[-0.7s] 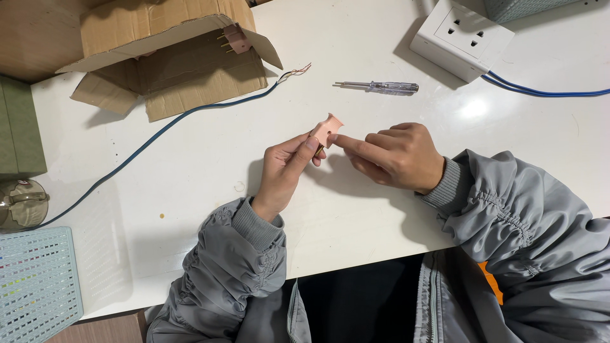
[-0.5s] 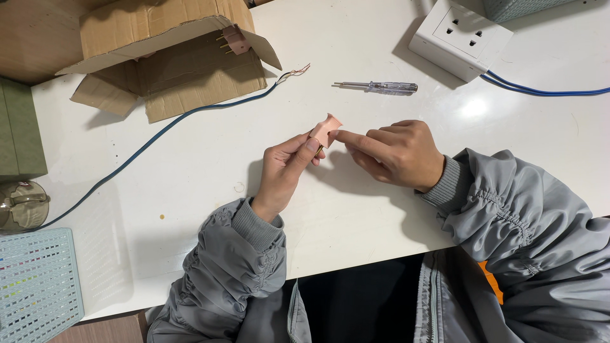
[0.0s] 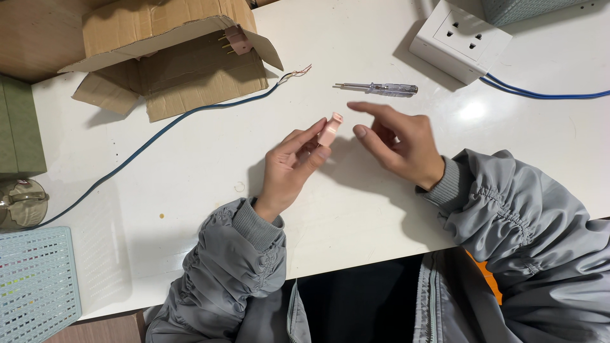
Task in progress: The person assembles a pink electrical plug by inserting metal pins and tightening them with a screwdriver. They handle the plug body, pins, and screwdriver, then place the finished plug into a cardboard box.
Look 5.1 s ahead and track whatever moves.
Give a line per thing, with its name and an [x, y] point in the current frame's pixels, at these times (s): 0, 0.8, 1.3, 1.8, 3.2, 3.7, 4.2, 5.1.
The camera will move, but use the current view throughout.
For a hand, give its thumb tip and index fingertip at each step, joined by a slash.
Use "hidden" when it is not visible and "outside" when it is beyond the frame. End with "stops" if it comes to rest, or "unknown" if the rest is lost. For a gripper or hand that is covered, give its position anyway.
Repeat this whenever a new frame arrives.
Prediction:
pink two-pin electrical plug: [329, 131] [324, 138] [323, 146] [329, 140] [185, 92] [184, 93] [190, 93] [196, 92]
left hand: [326, 151]/[322, 121] [309, 144]/[284, 97] [313, 150]/[293, 98] [335, 162]/[326, 122] [175, 105]/[183, 90] [174, 106]/[179, 92] [180, 106]/[187, 96] [186, 105]/[191, 87]
right hand: [361, 129]/[352, 107] [345, 149]/[339, 134] [340, 159]/[336, 129] [344, 158]/[337, 133] [348, 145]/[339, 125] [357, 140]/[347, 115] [341, 142]/[340, 82] [340, 147]/[340, 82]

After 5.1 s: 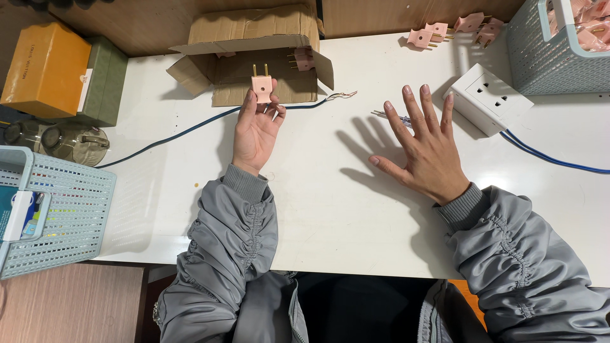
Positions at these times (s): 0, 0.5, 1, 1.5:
right hand: [369, 158]/[382, 104] [370, 158]/[395, 98] unknown

